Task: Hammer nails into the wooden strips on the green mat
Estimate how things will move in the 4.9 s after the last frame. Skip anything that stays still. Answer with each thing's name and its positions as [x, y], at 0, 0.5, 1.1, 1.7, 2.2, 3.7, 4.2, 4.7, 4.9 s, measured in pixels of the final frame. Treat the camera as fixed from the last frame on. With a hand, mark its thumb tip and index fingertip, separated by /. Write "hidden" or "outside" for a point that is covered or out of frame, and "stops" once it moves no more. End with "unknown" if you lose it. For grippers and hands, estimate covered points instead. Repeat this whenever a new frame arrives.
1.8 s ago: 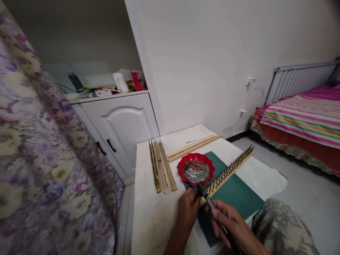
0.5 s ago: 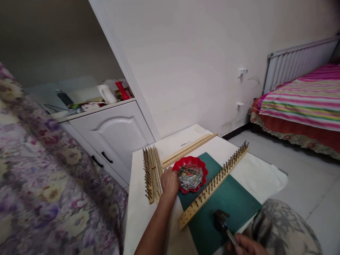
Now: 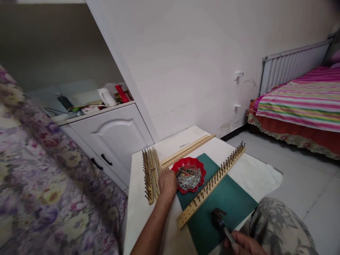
claw hammer: hidden hidden [224, 235] [224, 234] [211, 222] hidden hidden hidden [220, 232]
metal nail: hidden [176, 209] [190, 213] [193, 210] hidden hidden hidden hidden hidden
metal nail: hidden hidden hidden hidden hidden hidden hidden [170, 187] [179, 207]
left hand: [173, 178]/[174, 178] [176, 210]/[178, 210] [184, 217]/[188, 219] [192, 212]/[196, 213] [193, 209]/[195, 216] [175, 181]/[177, 181] [176, 175]/[177, 176] [171, 188]/[173, 190] [174, 206]/[176, 208]

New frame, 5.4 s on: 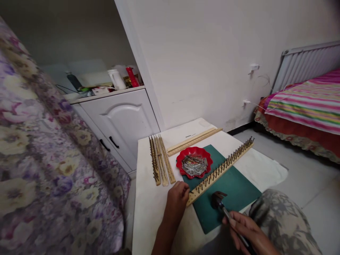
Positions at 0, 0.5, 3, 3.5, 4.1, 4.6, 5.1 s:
metal nail: hidden hidden hidden hidden [185, 190] [194, 195] [194, 194]
left hand: [187, 191]/[189, 192] [190, 190]/[193, 191] [186, 158]/[186, 160] [186, 159]/[187, 160] [180, 191]/[182, 191] [188, 196]/[192, 197] [190, 196]/[195, 197]

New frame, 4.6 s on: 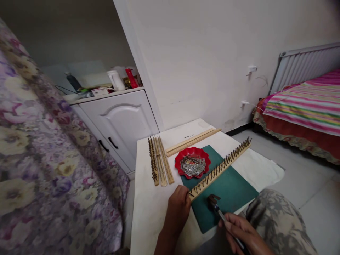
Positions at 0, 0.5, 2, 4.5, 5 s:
claw hammer: [220, 214] [220, 213] [202, 202] hidden hidden
left hand: [186, 195]/[190, 197] [188, 196]/[193, 197] [190, 197]/[194, 200] [190, 159]/[190, 160] [178, 166]/[180, 168]
right hand: [224, 220]/[222, 230] [223, 219]/[222, 229] [204, 204]/[203, 212] unknown

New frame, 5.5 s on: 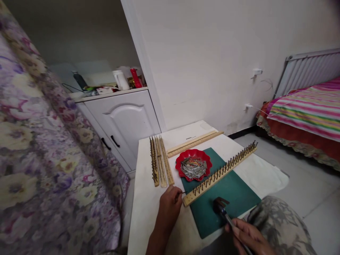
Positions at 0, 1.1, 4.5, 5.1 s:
metal nail: [183, 193] [190, 193] hidden hidden
metal nail: hidden hidden [184, 196] [190, 197]
left hand: [179, 195]/[183, 197] [190, 193]/[190, 197] [181, 195]/[181, 198] [188, 198]/[191, 201]

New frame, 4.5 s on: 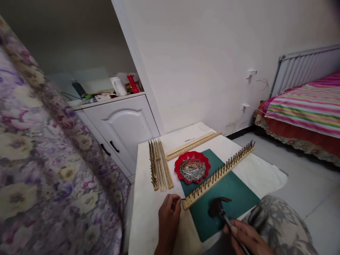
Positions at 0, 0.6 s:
metal nail: [183, 199] [190, 200]
left hand: [180, 199]/[180, 201] [187, 200]/[190, 203]

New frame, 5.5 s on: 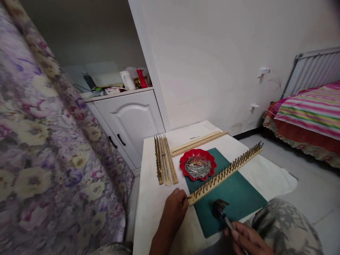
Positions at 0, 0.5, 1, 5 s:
left hand: [183, 200]/[186, 204] [186, 198]/[189, 200] [190, 198]/[191, 201] [192, 202]/[194, 203]

